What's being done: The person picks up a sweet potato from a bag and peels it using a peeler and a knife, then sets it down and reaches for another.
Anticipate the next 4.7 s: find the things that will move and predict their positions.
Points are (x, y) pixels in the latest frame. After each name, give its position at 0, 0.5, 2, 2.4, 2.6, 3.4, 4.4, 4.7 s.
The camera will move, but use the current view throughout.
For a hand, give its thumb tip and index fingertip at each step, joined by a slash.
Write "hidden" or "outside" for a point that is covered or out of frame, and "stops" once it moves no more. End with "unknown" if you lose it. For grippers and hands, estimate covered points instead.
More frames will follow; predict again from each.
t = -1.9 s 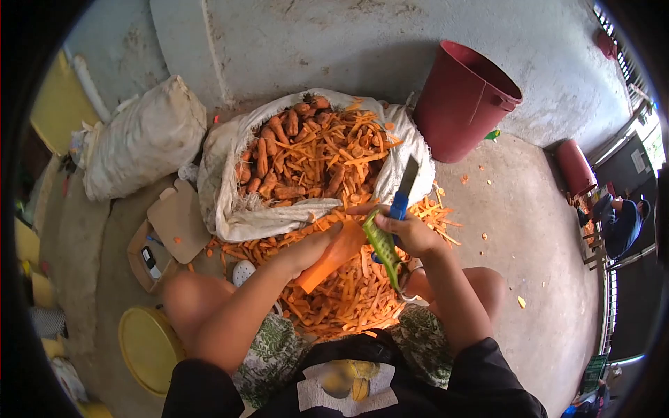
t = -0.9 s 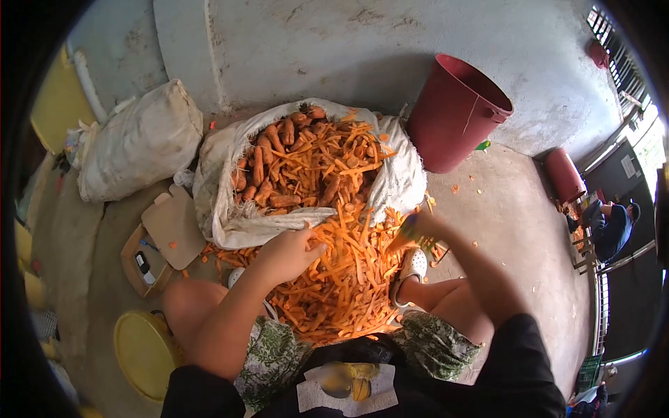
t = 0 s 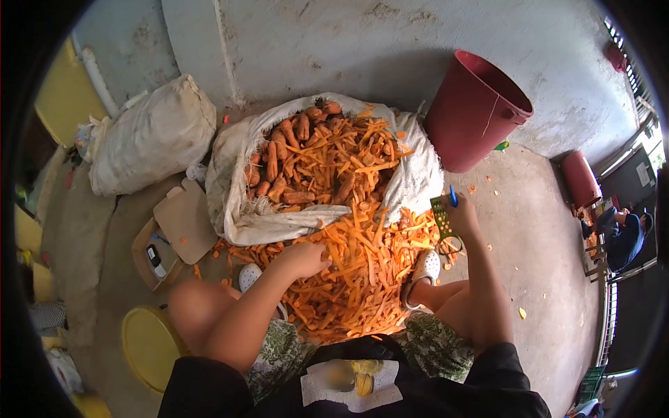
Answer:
long thick carrot: (272, 161) (272, 161) (273, 148) (276, 142) (284, 131) (426, 247) (381, 251) (361, 243)
green peeler with grater holes: (444, 223) (430, 228) (438, 221) (435, 220) (433, 215) (416, 215) (419, 194) (399, 204)
blue-handled knife: (453, 195) (421, 203) (431, 205) (430, 202) (429, 196) (462, 186) (457, 184) (441, 187)
left hand: (329, 264)/(320, 251) (306, 250)/(300, 256) (273, 162)/(265, 162) (281, 158)/(270, 159) (286, 136)/(288, 143) (400, 206)/(416, 216) (365, 223)/(380, 235) (348, 220)/(366, 225)
right hand: (446, 196)/(447, 201) (425, 210)/(428, 209) (429, 210)/(435, 212) (428, 208)/(433, 210) (426, 201)/(430, 204) (441, 181)/(435, 193) (447, 174)/(439, 182) (420, 182)/(413, 189)

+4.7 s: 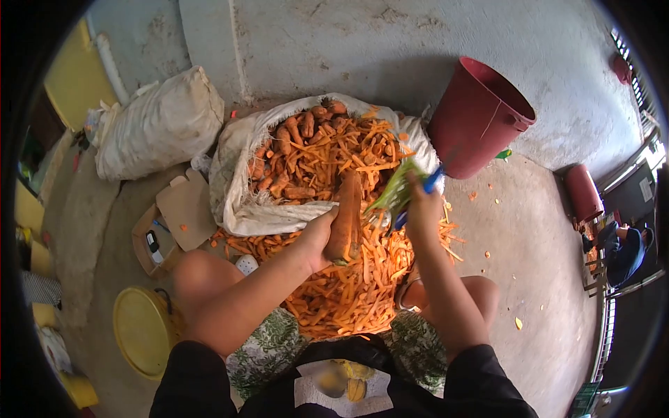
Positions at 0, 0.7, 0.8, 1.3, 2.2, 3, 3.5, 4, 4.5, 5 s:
long thick carrot: (347, 217) (376, 253) (367, 242) (356, 249) (369, 253) (367, 250) (349, 253) (368, 243) (351, 254) (363, 251)
green peeler with grater holes: (392, 192) (430, 183) (431, 180) (363, 218) (415, 184) (411, 186) (358, 221) (426, 182) (360, 222) (396, 195)
blue-handled knife: (434, 178) (465, 166) (470, 170) (394, 193) (447, 163) (440, 167) (392, 199) (462, 171) (394, 197) (429, 179)
left hand: (340, 205)/(358, 213) (368, 236)/(376, 250) (363, 227)/(372, 243) (351, 221)/(366, 232) (365, 236)/(372, 256) (359, 231)/(369, 250) (348, 215)/(366, 228) (360, 228)/(370, 246) (352, 221)/(367, 229) (359, 231)/(371, 245)
right hand: (413, 171)/(406, 179) (449, 166)/(446, 175) (453, 165)/(446, 173) (382, 190)/(384, 195) (435, 172)/(434, 175) (428, 171)/(425, 176) (378, 191)/(378, 198) (446, 167)/(439, 175) (378, 193)/(380, 207) (418, 177)/(415, 188)

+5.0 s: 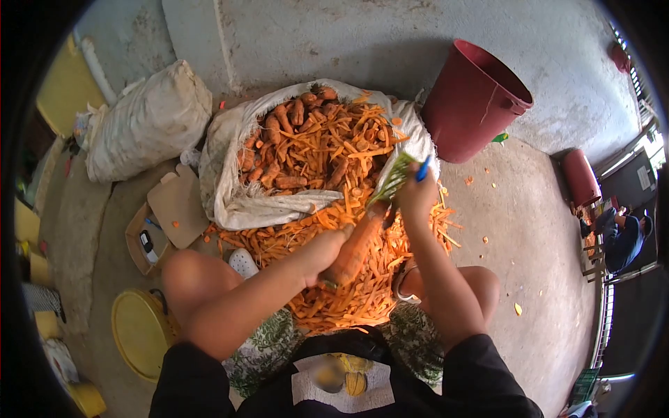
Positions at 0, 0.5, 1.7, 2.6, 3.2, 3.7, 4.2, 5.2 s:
long thick carrot: (355, 246) (341, 248) (347, 247) (347, 251) (345, 224) (336, 250) (358, 238) (331, 210)
green peeler with grater holes: (390, 184) (350, 215) (366, 201) (352, 217) (414, 167) (343, 217) (391, 174) (379, 217)
blue-handled knife: (424, 166) (392, 185) (402, 181) (383, 189) (455, 153) (383, 187) (422, 155) (383, 179)
left hand: (351, 224)/(364, 239) (341, 211)/(356, 222) (347, 220)/(360, 230) (344, 215)/(358, 224) (352, 225)/(352, 224) (331, 207)/(349, 213) (352, 219)/(366, 238) (341, 216)/(342, 213)
right hand: (413, 164)/(410, 176) (372, 179)/(371, 190) (392, 173)/(388, 182) (368, 188)/(372, 191) (440, 148)/(432, 158) (363, 183)/(361, 189) (411, 154)/(407, 165) (378, 184)/(382, 182)

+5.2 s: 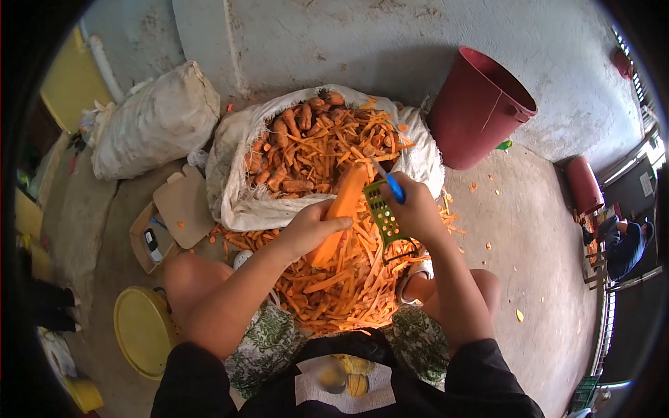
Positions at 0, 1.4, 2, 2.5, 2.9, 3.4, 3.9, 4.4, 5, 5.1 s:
long thick carrot: (340, 212) (325, 190) (340, 201) (335, 194) (338, 204) (344, 214) (336, 214) (364, 263) (322, 220) (323, 225)
green peeler with grater holes: (387, 219) (362, 233) (377, 220) (376, 253) (379, 236) (398, 207) (386, 233) (388, 219) (366, 255) (364, 254)
blue-handled knife: (391, 183) (375, 185) (384, 179) (347, 209) (360, 194) (401, 172) (374, 208) (382, 191) (374, 207) (371, 208)
left hand: (350, 218)/(350, 216) (318, 179)/(326, 172) (350, 225)/(344, 216) (344, 217)/(343, 216) (348, 223)/(344, 219) (353, 233)/(353, 213) (356, 227)/(353, 213) (365, 259)/(368, 236) (335, 240)/(340, 217) (335, 245)/(338, 219)
right hand: (386, 188)/(390, 186) (357, 198)/(347, 196) (377, 188)/(380, 191) (365, 218)/(375, 211) (381, 202)/(386, 199) (399, 185)/(401, 187) (384, 215)/(386, 207) (387, 205)/(388, 203) (358, 224)/(349, 225) (352, 227)/(347, 233)

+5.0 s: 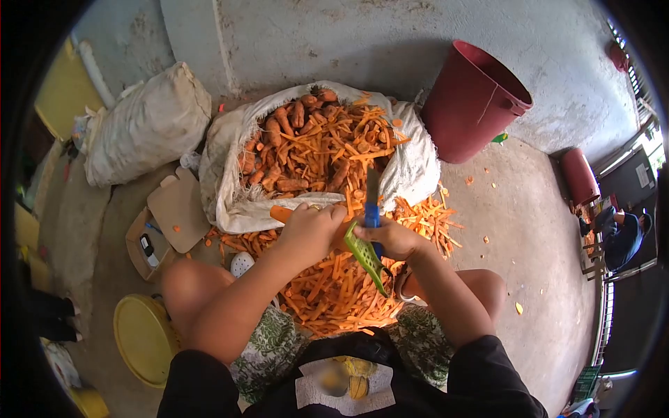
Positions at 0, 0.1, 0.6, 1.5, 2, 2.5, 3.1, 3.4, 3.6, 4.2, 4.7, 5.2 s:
long thick carrot: (319, 224) (321, 228) (504, 95) hidden hidden hidden hidden hidden hidden hidden hidden hidden
green peeler with grater holes: (366, 258) (364, 257) (528, 122) (426, 212) (403, 226) (407, 224) (417, 226) (420, 224) (420, 225) (412, 216) stops
blue-handled knife: (372, 208) (369, 209) (521, 98) (422, 182) (392, 208) (398, 211) (413, 214) (416, 213) (418, 214) (410, 206) stops
left hand: (333, 243)/(338, 220) (333, 248)/(336, 221) (318, 257)/(313, 236) (322, 248)/(313, 244) (299, 220)/(292, 210) (318, 190)/(315, 187) (366, 169)/(366, 148) (366, 168)/(363, 143) (365, 166)/(364, 143) (303, 171)/(302, 164) (325, 162)/(324, 150) (322, 168)/(306, 166)
right hand: (356, 226)/(348, 227) (351, 229)/(345, 235) (517, 103)/(513, 103) (423, 190)/(427, 189) (397, 216)/(403, 216) (402, 217)/(407, 219) (414, 218)/(418, 220) (418, 217)/(420, 218) (418, 215)/(423, 220) (412, 211)/(411, 210) stops

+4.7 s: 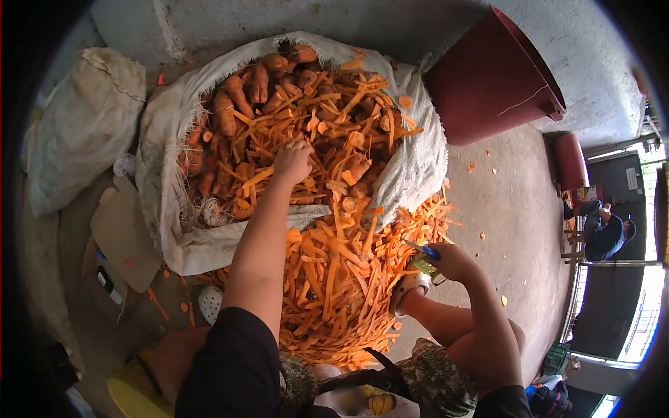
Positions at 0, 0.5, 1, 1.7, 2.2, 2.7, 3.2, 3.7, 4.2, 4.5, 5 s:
short stubby carrot: hidden (287, 170) (393, 232) (417, 399) (399, 406) (390, 406) (392, 403) (399, 403) (411, 407) (398, 403) (395, 397)
green peeler with grater holes: (426, 266) (428, 267) (470, 260) (438, 355) (422, 389) (434, 374) (458, 348) (483, 320) (475, 290) (412, 391) (459, 346)
blue-handled knife: (425, 250) (428, 249) (512, 223) (503, 311) (489, 355) (507, 341) (524, 321) (540, 298) (522, 273) (469, 359) (520, 322)
left hand: (302, 162)/(300, 143) (297, 172)/(274, 166) (393, 213)/(407, 221) (427, 382)/(438, 378) (400, 392)/(420, 387) (401, 394)/(418, 381) (396, 391)/(415, 386) (405, 395)/(419, 386) (416, 394)/(422, 388) (404, 382)/(418, 380) (405, 382)/(417, 379)
right hand: (429, 260)/(429, 257) (431, 261)/(432, 260) (489, 229)/(480, 237) (499, 316)/(481, 316) (479, 361)/(459, 362) (492, 348)/(468, 345) (509, 324)/(486, 325) (523, 299)/(500, 303) (510, 270)/(492, 275) (460, 364)/(445, 362) (505, 323)/(486, 329)

